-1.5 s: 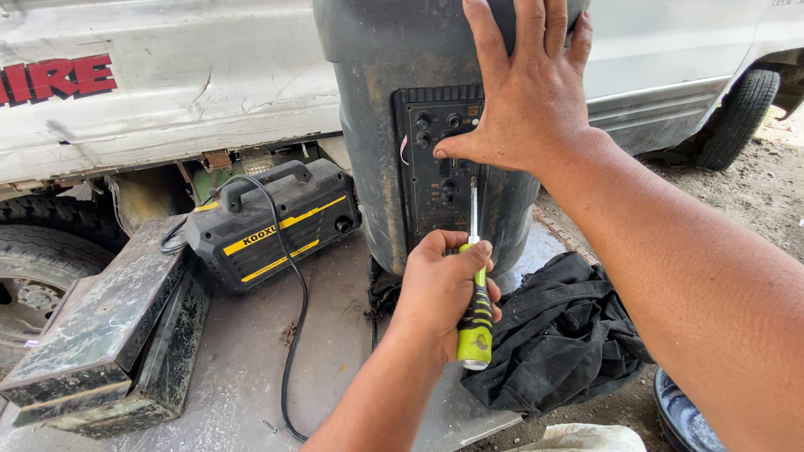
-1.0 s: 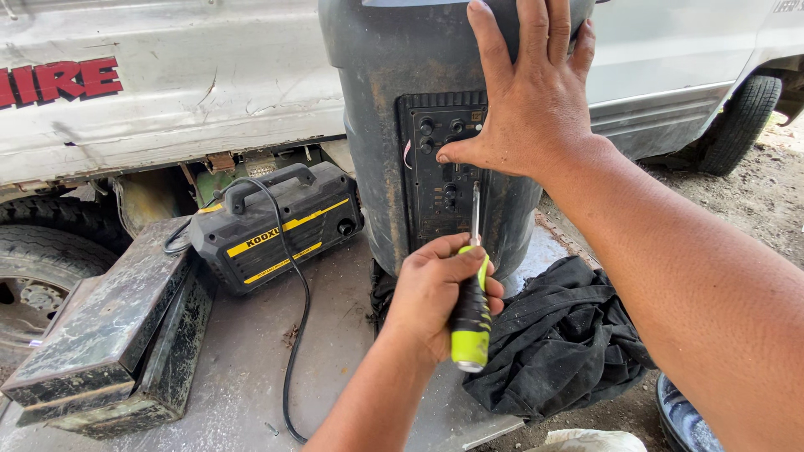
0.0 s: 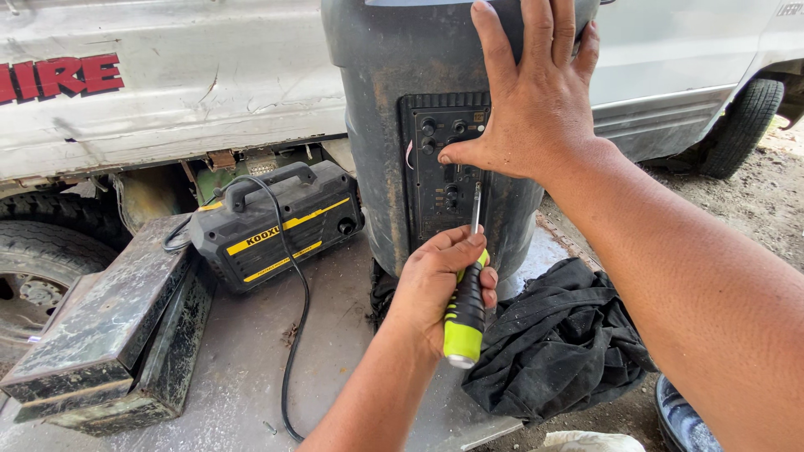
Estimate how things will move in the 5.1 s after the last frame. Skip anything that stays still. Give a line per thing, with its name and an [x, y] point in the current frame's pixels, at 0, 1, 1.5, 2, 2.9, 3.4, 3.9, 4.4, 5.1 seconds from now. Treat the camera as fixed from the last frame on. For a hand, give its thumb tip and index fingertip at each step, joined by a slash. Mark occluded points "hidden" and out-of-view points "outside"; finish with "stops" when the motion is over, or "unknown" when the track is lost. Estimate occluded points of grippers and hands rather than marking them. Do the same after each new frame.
green and black screwdriver: [470, 279] [478, 272] [477, 276] [479, 263] [471, 265] [477, 264] [481, 265] [490, 263] [492, 264]
left hand: [482, 233]/[486, 230] [488, 240]/[490, 234] [486, 252]/[492, 238] [479, 231]/[490, 230] [485, 231]/[471, 211] [489, 226]/[485, 221] [495, 214]/[493, 227] [419, 160]/[401, 157] [439, 143]/[419, 139]
right hand: [453, 155]/[478, 10] [457, 154]/[475, 13] [453, 156]/[476, 10] [451, 158]/[477, 10] [458, 171]/[474, 60] [459, 331]/[491, 272] [457, 324]/[494, 271] [470, 315]/[510, 271] [472, 314]/[514, 280]

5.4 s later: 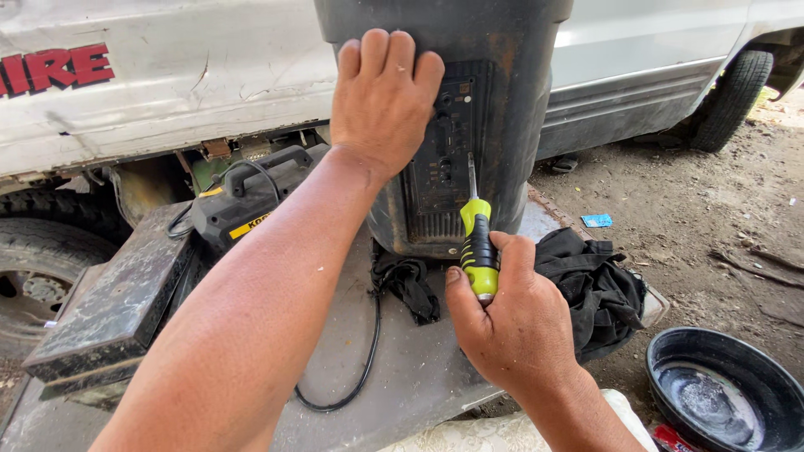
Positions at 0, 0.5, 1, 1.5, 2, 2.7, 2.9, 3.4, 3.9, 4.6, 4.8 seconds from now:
left hand: [419, 101]/[425, 61] [421, 126]/outside [421, 129]/[453, 11] [423, 118]/[396, 98] [402, 112]/[395, 112] [410, 112]/outside stops
right hand: [457, 273]/[491, 242] [453, 274]/[488, 243] [443, 274]/[478, 244] [440, 274]/[484, 237] [439, 276]/[483, 241] [446, 275]/[486, 244] [469, 260]/[502, 239] [454, 278]/[492, 238] [473, 262]/[518, 272] [473, 277]/[512, 260] [480, 259]/[522, 285]

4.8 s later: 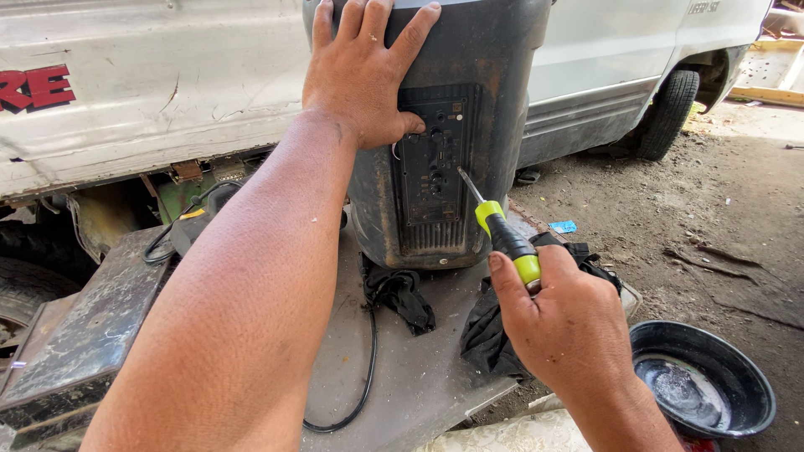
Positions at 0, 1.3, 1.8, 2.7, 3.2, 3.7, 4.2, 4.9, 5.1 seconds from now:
green and black screwdriver: [494, 222] [491, 230] [502, 220] [481, 226] [492, 230] [499, 230] [494, 233] [491, 238] [501, 238]
right hand: [495, 263]/[533, 285] [497, 287]/[533, 252] [503, 269]/[541, 235] [474, 278]/[506, 233] [499, 266]/[532, 260] [510, 267]/[539, 257] [524, 251]/[502, 245] [491, 276]/[525, 292] [506, 266]/[527, 274]

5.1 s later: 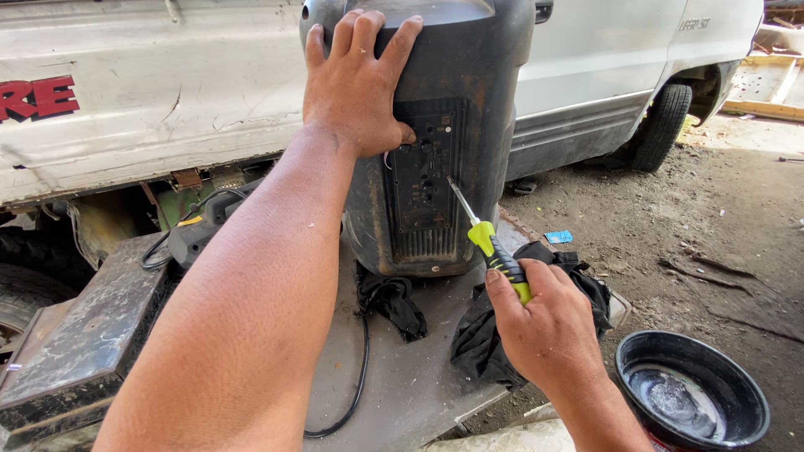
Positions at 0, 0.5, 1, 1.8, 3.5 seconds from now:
green and black screwdriver: [486, 242] [476, 236] [468, 242] stops
left hand: [406, 137]/[418, 23] [408, 137]/[419, 24] [407, 136]/[418, 25] [406, 135]/[416, 21] [406, 134]/[410, 41]
right hand: [490, 268]/[511, 277] [514, 250]/[497, 266] [464, 276]/[481, 278] [501, 264]/[477, 268] [478, 230]/[455, 251]

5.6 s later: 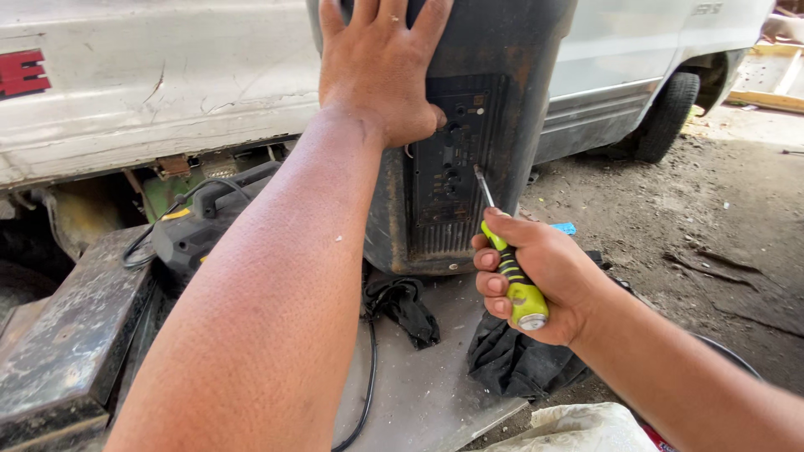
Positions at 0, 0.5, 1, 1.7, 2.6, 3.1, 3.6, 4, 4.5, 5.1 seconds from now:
green and black screwdriver: [500, 237] [503, 238] [438, 301] [334, 297] [258, 299] [263, 302] stops
left hand: [428, 112]/outside [436, 113]/[443, 9] unknown
right hand: [493, 207]/[487, 240] [496, 214]/[480, 239] [426, 290]/[412, 307] [321, 294]/[314, 294] [289, 316]/[287, 310] [287, 331]/[287, 318] [284, 332]/[289, 320] [288, 328]/[293, 320] [294, 308]/[299, 304] [287, 295]/[289, 297]

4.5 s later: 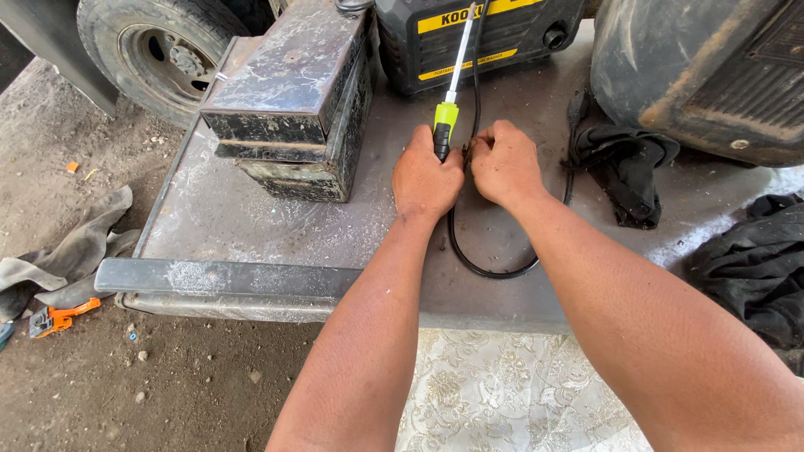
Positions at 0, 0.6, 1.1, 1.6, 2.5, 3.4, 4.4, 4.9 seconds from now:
green and black screwdriver: [445, 121] [445, 120] outside outside outside outside outside outside
small screw: hidden [487, 115] [648, 4] outside outside outside outside outside
left hand: [456, 150]/[434, 146] [453, 134]/[434, 142] outside outside outside outside outside outside
right hand: [476, 139]/[480, 138] [489, 115]/[486, 119] [650, 15]/[646, 9] outside outside outside outside outside

